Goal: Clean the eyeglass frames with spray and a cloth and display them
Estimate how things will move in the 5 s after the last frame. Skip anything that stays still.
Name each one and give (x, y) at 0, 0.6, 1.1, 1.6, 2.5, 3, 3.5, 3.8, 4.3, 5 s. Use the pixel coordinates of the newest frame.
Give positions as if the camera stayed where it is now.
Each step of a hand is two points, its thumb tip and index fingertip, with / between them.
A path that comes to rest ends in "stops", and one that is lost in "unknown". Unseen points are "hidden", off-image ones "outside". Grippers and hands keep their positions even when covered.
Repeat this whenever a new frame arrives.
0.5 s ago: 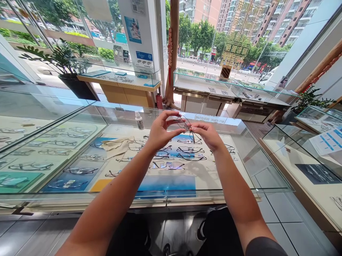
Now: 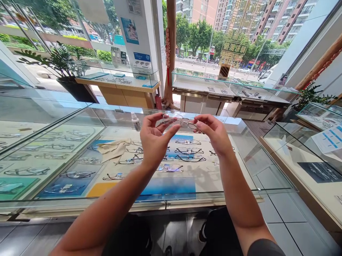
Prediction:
thin metal-rimmed eyeglasses with tag: (181, 122) (176, 116) (180, 117) (186, 129) (221, 127) (223, 129) (222, 137) (222, 138) stops
left hand: (181, 128)/(163, 116) (176, 123)/(151, 109) (173, 119)/(161, 110) (187, 136)/(178, 117) (219, 127)/(216, 128) (219, 129)/(217, 128) (220, 137)/(219, 136) (219, 138)/(218, 137) (193, 149)/(192, 149) (193, 147)/(188, 147)
right hand: (195, 123)/(194, 120) (189, 124)/(190, 114) (191, 123)/(193, 112) (190, 132)/(189, 135) (229, 134)/(225, 134) (220, 142)/(218, 143) (230, 136)/(228, 139) (234, 135)/(232, 139) (237, 137)/(233, 135) (221, 125)/(217, 122)

